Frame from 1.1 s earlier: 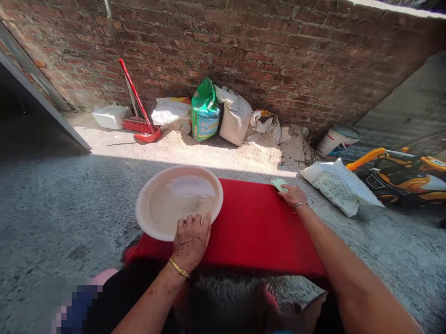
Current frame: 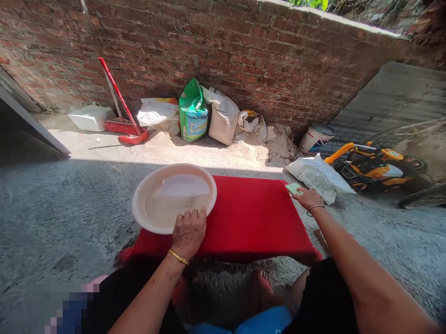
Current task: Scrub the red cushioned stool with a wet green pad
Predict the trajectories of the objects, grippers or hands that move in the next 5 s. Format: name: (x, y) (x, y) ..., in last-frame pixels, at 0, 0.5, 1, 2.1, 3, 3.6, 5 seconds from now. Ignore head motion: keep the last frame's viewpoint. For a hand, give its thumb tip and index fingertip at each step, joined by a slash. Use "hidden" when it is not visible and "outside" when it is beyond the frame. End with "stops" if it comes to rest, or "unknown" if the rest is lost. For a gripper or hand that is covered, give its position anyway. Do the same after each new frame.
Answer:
light green scrubbing pad: (295, 190) (243, 195) (277, 196) (247, 207) (256, 210) (309, 216) (258, 219)
right hand: (291, 195)/(295, 190) (247, 205)/(244, 195) (276, 203)/(278, 196) (249, 217)/(247, 207) (259, 221)/(256, 210) (311, 223)/(309, 214) (264, 229)/(259, 218)

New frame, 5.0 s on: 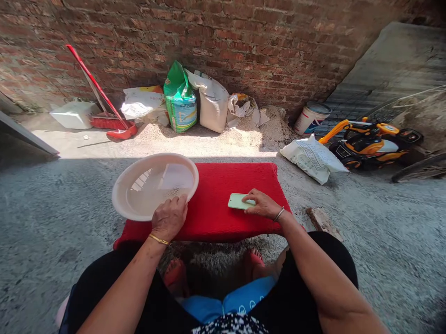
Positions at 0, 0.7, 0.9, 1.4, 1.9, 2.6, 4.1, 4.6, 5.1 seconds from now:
light green scrubbing pad: (242, 201) (273, 195) (247, 207) (302, 198) (227, 222) (238, 202) (240, 218) (227, 221) (226, 222)
right hand: (247, 210)/(243, 201) (276, 205)/(273, 196) (254, 215)/(247, 206) (302, 206)/(302, 198) (235, 232)/(228, 220) (241, 213)/(239, 203) (241, 229)/(240, 218) (229, 236)/(228, 222) (229, 236)/(227, 222)

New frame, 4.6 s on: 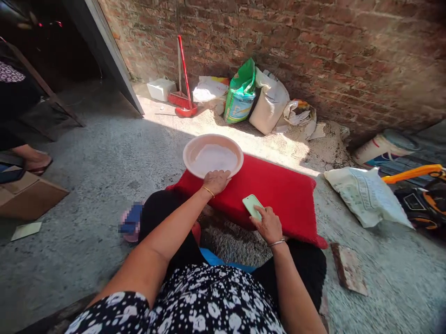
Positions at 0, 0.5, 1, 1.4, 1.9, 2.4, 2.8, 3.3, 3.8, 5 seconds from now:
light green scrubbing pad: (254, 207) (253, 207) (254, 205) (246, 190) (268, 202) (280, 211) (279, 210) (278, 209) (280, 208) (233, 202)
left hand: (230, 180)/(228, 177) (227, 178)/(226, 177) (227, 179)/(227, 178) (227, 179)/(227, 177) (228, 178)/(227, 176) (190, 228)/(194, 224) (181, 215)/(180, 215) (172, 239)/(170, 245) (192, 236)/(188, 237) (210, 203)/(216, 189)
right hand: (252, 218)/(254, 208) (252, 218)/(253, 207) (252, 214)/(254, 205) (245, 199)/(246, 191) (266, 211)/(268, 202) (276, 217)/(279, 211) (274, 216)/(277, 210) (274, 215)/(276, 208) (274, 216)/(277, 208) (235, 212)/(233, 201)

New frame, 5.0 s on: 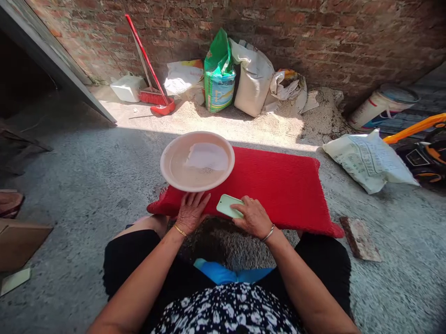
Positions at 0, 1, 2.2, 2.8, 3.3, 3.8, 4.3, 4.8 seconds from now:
light green scrubbing pad: (231, 207) (349, 228) (266, 210) (266, 209) (267, 211) (265, 210) (248, 201) (269, 208)
left hand: (206, 212)/(209, 195) (214, 213)/(222, 193) (170, 211)/(165, 199) (174, 206)/(167, 203) (169, 206)/(168, 202) (179, 213)/(174, 216) (215, 210)/(217, 202) (224, 201)/(228, 192)
right hand: (235, 219)/(231, 206) (334, 230)/(341, 224) (264, 221)/(265, 208) (264, 220)/(264, 208) (264, 220)/(264, 208) (265, 220)/(264, 208) (252, 212)/(250, 200) (271, 220)/(271, 208)

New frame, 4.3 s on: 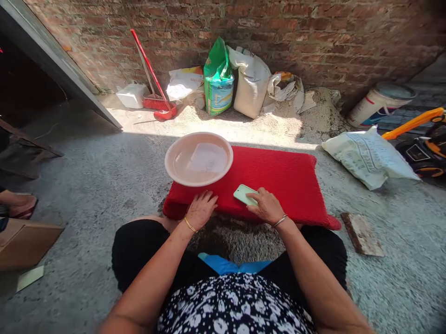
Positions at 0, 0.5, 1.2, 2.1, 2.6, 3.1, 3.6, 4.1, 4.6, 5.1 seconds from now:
light green scrubbing pad: (247, 196) (266, 201) (289, 210) (233, 184) (332, 198) (240, 194) (243, 179) (314, 186) (247, 174) (326, 179)
left hand: (216, 204)/(218, 197) (224, 196)/(227, 188) (224, 196)/(228, 188) (220, 195)/(221, 189) (217, 195)/(221, 188) (211, 194)/(218, 189) (212, 195)/(219, 188) (214, 194)/(219, 188) (214, 194)/(219, 187) (222, 195)/(224, 188)
right hand: (250, 206)/(248, 195) (268, 212)/(268, 201) (292, 222)/(289, 210) (238, 194)/(235, 184) (322, 204)/(325, 197) (248, 204)/(243, 195) (246, 187)/(242, 180) (316, 194)/(313, 188) (252, 181)/(248, 174) (324, 185)/(324, 180)

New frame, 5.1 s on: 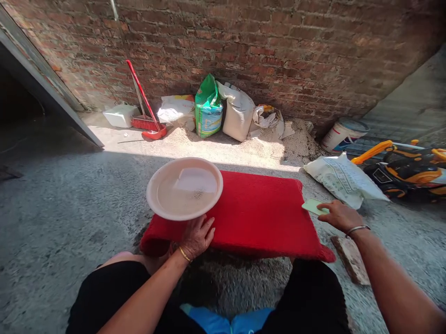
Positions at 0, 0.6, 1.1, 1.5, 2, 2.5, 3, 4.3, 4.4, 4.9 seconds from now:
light green scrubbing pad: (315, 207) (231, 176) (309, 186) (230, 190) (287, 194) (256, 200) (300, 206) (289, 198) (271, 189) (268, 177)
right hand: (314, 213)/(313, 207) (232, 183)/(233, 176) (302, 191)/(305, 189) (234, 199)/(231, 191) (287, 203)/(286, 195) (262, 210)/(256, 202) (297, 214)/(298, 206) (284, 206)/(288, 199) (266, 197)/(270, 189) (267, 183)/(269, 177)

